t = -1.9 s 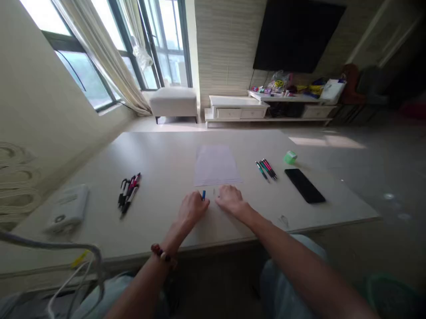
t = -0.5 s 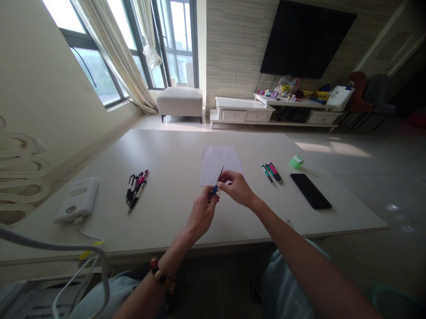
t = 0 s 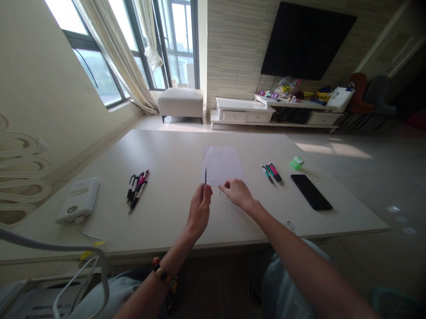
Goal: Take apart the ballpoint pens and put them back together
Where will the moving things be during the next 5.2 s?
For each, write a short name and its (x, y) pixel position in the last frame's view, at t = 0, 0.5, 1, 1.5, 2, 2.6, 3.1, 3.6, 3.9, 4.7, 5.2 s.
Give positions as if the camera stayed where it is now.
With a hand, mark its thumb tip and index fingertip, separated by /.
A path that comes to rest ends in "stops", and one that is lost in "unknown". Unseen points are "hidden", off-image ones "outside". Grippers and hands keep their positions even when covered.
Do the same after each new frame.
black pen grip with tip: hidden (238, 200) (238, 200) (236, 196) (234, 193) (229, 175) (217, 189) (218, 189) (219, 188) stops
thin pen refill: (206, 176) (211, 179) (220, 185) (215, 187) (219, 185) (220, 187) hidden hidden hidden hidden hidden
small metal spring: (220, 190) (219, 176) (223, 178) (216, 183) hidden hidden hidden hidden hidden hidden hidden
left hand: (209, 186)/(211, 197) (211, 188)/(215, 196) (220, 195)/(221, 202) (216, 192)/(219, 199) (217, 194)/(219, 202) (219, 196)/(220, 205) (218, 195)/(220, 197) (217, 194)/(220, 197) (219, 195)/(222, 198) (221, 194)/(224, 199) (222, 192)/(225, 198)
right hand: (219, 186)/(224, 189) (218, 175)/(217, 176) (222, 172)/(222, 173) (218, 181)/(218, 173) (228, 184)/(231, 187) (235, 166)/(233, 168) (220, 182)/(224, 182) (220, 183)/(221, 184) (222, 183)/(220, 181) (224, 180)/(220, 179) (225, 179)/(221, 180)

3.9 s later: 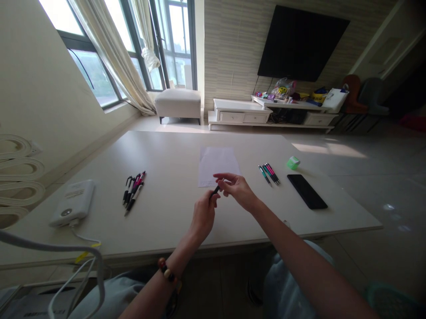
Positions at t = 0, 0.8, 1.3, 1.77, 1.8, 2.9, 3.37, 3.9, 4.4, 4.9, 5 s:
blue pen barrel: (212, 196) (212, 196) (212, 196) (213, 196) (213, 196) (215, 181) (254, 168) (260, 169) (253, 166) (256, 167) (256, 168)
black pen grip with tip: (216, 189) (218, 186) (217, 186) (218, 187) (218, 187) (199, 181) (242, 181) (247, 179) (241, 178) stops
left hand: (216, 196)/(219, 199) (218, 194)/(221, 199) (219, 193)/(222, 199) (222, 193)/(225, 199) (222, 193)/(225, 199) (204, 178)/(207, 180) (221, 200)/(225, 189) (221, 198)/(223, 188) (223, 201)/(225, 190) stops
right hand: (218, 184)/(217, 182) (220, 181)/(217, 180) (222, 179)/(218, 181) (222, 180)/(218, 181) (222, 180)/(218, 182) (211, 188)/(212, 178) (258, 160)/(256, 167) (264, 160)/(264, 170) (259, 158)/(257, 165) (261, 159)/(259, 166) (262, 159)/(260, 166)

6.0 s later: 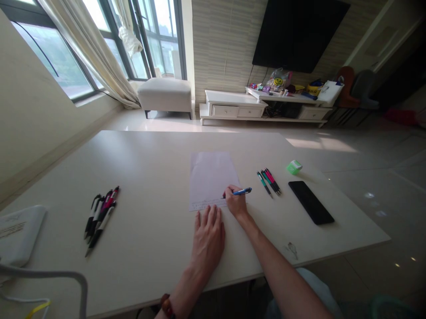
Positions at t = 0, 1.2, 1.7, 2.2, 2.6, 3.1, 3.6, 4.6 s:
blue pen barrel: (242, 191) (245, 181) (224, 187) (258, 181) (261, 182) (271, 193) stops
black pen grip with tip: (228, 196) (245, 207) (227, 208) (245, 206) (258, 205) (274, 204) stops
white pen barrel: (104, 222) (104, 222) (104, 222) (104, 222) (106, 216) (113, 221) (160, 211) (195, 235)
black pen grip with tip: (95, 240) (95, 240) (95, 240) (95, 240) (116, 238) (147, 235) (181, 231) (205, 242)
right hand: (228, 192)/(225, 198) (237, 183)/(239, 168) (221, 206)/(223, 185) (261, 189)/(260, 187) (262, 186)/(262, 187) (250, 202)/(247, 203) (203, 232)/(188, 253) (207, 245)/(205, 253)

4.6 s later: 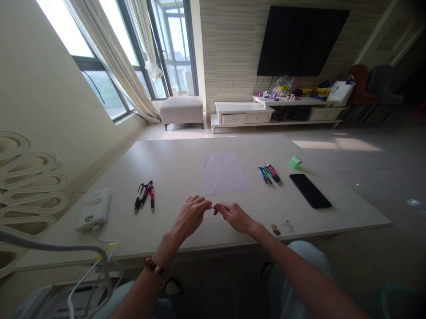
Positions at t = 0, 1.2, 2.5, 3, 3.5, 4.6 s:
white pen barrel: (209, 206) (212, 203) (222, 209) (219, 206) (219, 207) (218, 210)
black pen grip with tip: (216, 209) (225, 201) (225, 192) (225, 192) (226, 191) (242, 199)
left hand: (210, 207)/(213, 210) (212, 205)/(214, 204) (224, 202)/(228, 207) (222, 200)/(225, 204) stops
right hand: (217, 208)/(216, 217) (221, 202)/(220, 202) (225, 196)/(224, 188) (224, 196)/(222, 185) (224, 195)/(223, 190) (241, 204)/(241, 194)

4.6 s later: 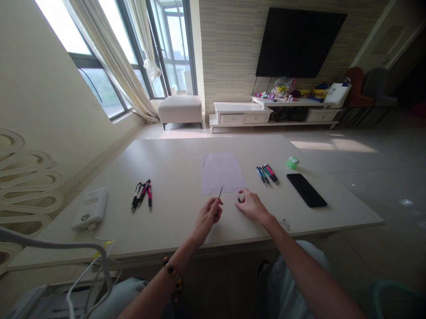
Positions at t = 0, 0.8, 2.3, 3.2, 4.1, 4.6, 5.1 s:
white pen barrel: (216, 208) (221, 210) (219, 212) hidden (209, 200) (207, 206) (207, 206)
black pen grip with tip: (240, 198) (232, 205) hidden (230, 206) stops
thin pen refill: (220, 192) (224, 196) (222, 196) (210, 194) (214, 205) stops
left hand: (220, 200)/(222, 206) (223, 205)/(225, 211) (222, 207)/(224, 212) (206, 203)/(204, 205) (210, 197)/(206, 197) unknown
right hand: (238, 203)/(239, 193) (235, 186)/(235, 189) (220, 195)/(220, 202) (227, 194)/(225, 196) (236, 190)/(235, 192) (232, 314)/(234, 310) (236, 304)/(235, 306)

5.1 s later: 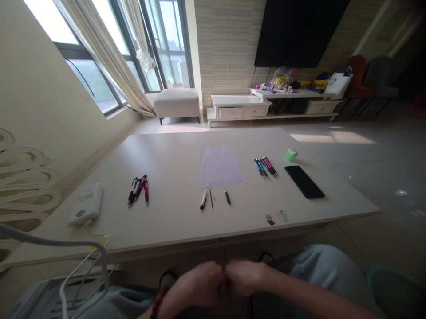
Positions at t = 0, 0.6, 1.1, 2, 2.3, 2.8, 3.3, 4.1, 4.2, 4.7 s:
white pen barrel: (204, 199) (203, 194) (197, 197) (206, 197) (207, 195) (193, 192) (203, 195) stops
thin pen refill: (212, 199) (212, 199) (213, 179) (210, 182) (212, 186) (193, 179) (210, 186) stops
small metal spring: (215, 196) (215, 196) (215, 196) (215, 196) (215, 196) (213, 199) (220, 179) (217, 182) (214, 185) hidden
right hand: (233, 292)/(233, 293) (209, 205)/(214, 204) (213, 191)/(214, 192) (211, 187)/(210, 186) (210, 188)/(209, 189) (212, 200)/(213, 198) (222, 176)/(221, 175) (218, 180)/(218, 178) (214, 183)/(215, 181) (223, 187)/(227, 189)

